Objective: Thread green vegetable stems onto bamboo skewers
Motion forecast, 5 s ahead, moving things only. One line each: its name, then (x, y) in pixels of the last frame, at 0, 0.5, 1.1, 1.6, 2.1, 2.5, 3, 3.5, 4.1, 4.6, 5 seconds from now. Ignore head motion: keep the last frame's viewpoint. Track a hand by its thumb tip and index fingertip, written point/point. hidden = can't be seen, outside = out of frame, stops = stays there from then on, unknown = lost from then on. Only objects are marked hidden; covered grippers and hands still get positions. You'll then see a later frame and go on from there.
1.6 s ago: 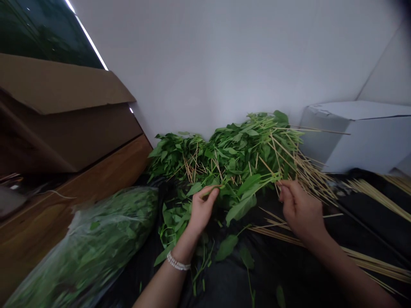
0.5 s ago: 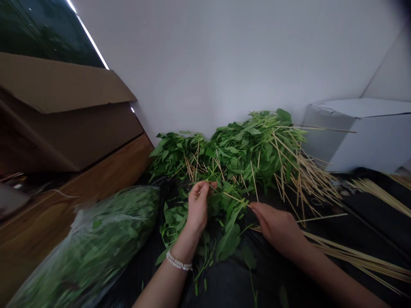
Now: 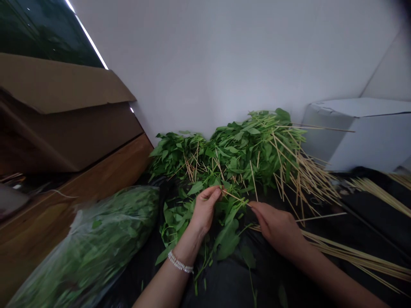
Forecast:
left hand: (222, 190)/(221, 187) (222, 191)/(221, 188) (222, 191)/(222, 186) (229, 197)/(227, 196) unknown

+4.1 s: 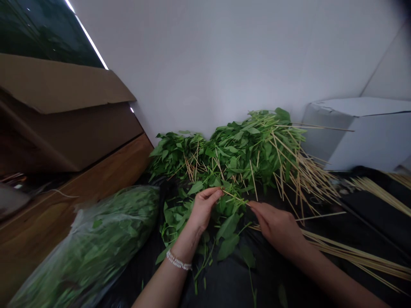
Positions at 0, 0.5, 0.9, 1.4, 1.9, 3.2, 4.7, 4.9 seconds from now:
bamboo skewer with leafy greens: (242, 201) (242, 202) (242, 203) (242, 203) (249, 193) (244, 199) stops
right hand: (256, 211)/(246, 206) (256, 212)/(246, 206) (255, 212)/(246, 207) (254, 213)/(245, 208) (264, 204)/(255, 198) (259, 207)/(252, 208) (256, 209)/(250, 208) (256, 210)/(248, 209)

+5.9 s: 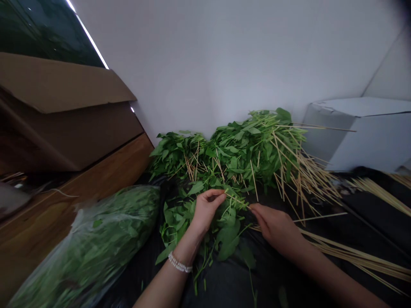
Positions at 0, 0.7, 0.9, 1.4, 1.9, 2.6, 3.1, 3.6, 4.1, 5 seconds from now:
bamboo skewer with leafy greens: (243, 204) (242, 204) (242, 204) (241, 204) (263, 182) (276, 175) (243, 202) (243, 203) (242, 204) (239, 206)
leafy green stem: (225, 198) (226, 201) (225, 201) (230, 205) (248, 181) (260, 171) hidden hidden hidden hidden
leafy green stem: hidden hidden hidden hidden hidden hidden (221, 191) (224, 197) (225, 199) (229, 206)
left hand: (228, 196)/(224, 193) (228, 196)/(225, 194) (228, 196)/(226, 194) (233, 199)/(231, 199) (223, 191)/(226, 191) (227, 198)/(229, 198) (225, 192)/(226, 187) (226, 193)/(228, 190) (227, 195)/(230, 197) (233, 201)/(233, 203)
right hand: (254, 212)/(247, 212) (253, 213)/(247, 212) (253, 213)/(247, 214) (252, 212)/(247, 215) (277, 195)/(269, 194) (288, 189)/(280, 187) (257, 210)/(252, 213) (256, 211)/(250, 213) (253, 213)/(249, 216) (250, 213)/(247, 219)

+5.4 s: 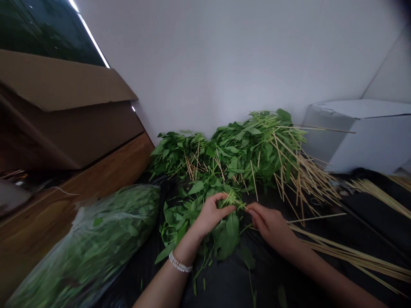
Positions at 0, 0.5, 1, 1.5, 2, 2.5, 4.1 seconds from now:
bamboo skewer with leafy greens: (238, 203) (225, 178) (215, 185) (198, 177) (193, 147) (197, 142) hidden
left hand: (238, 206)/(233, 199) (216, 188)/(213, 184) (240, 206)/(244, 205) (210, 182)/(214, 184) (200, 156)/(203, 158) (199, 152)/(199, 150) (210, 185)/(213, 185)
right hand: (251, 211)/(247, 216) (257, 203)/(252, 208) (246, 216)/(242, 220) (242, 226)/(236, 222) (244, 227)/(235, 227) (244, 229)/(235, 227) (307, 174)/(300, 176)

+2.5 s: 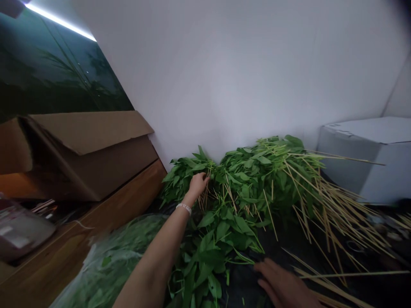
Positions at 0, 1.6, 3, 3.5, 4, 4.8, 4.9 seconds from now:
thin bamboo skewer: hidden hidden hidden hidden hidden (266, 246) (255, 245)
green stem with broad leaf: hidden hidden hidden (252, 237) (240, 228) (234, 243) (233, 244)
left hand: (209, 179)/(209, 177) (221, 218)/(224, 216) (257, 245)/(266, 248) (258, 248)/(261, 248) (231, 204)/(231, 203) (220, 228)/(220, 221) (223, 230)/(224, 223)
right hand: (265, 280)/(253, 276) (334, 214)/(326, 214) unknown

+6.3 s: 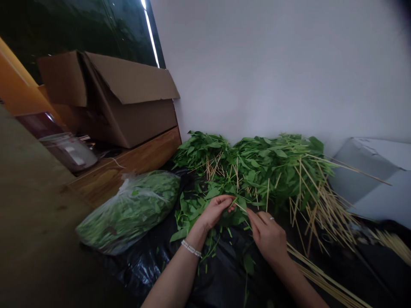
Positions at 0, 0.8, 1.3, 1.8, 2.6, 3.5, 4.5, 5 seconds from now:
thin bamboo skewer: (245, 211) (247, 209) (247, 210) (247, 211) (245, 213) (276, 196) (260, 202) (247, 209)
green stem with broad leaf: (238, 211) (238, 211) (239, 212) (238, 213) (241, 217) hidden (275, 244) hidden
left hand: (234, 201)/(236, 200) (234, 200)/(236, 198) (236, 201)/(238, 199) (237, 203)/(237, 201) (243, 211)/(243, 211) (248, 217)/(254, 216) (229, 193)/(228, 190) (230, 195)/(229, 192)
right hand: (252, 220)/(245, 210) (255, 219)/(249, 208) (256, 219)/(249, 209) (254, 219)/(248, 210) (251, 220)/(246, 214) (281, 207)/(276, 199) (265, 216)/(257, 208) (256, 219)/(248, 209)

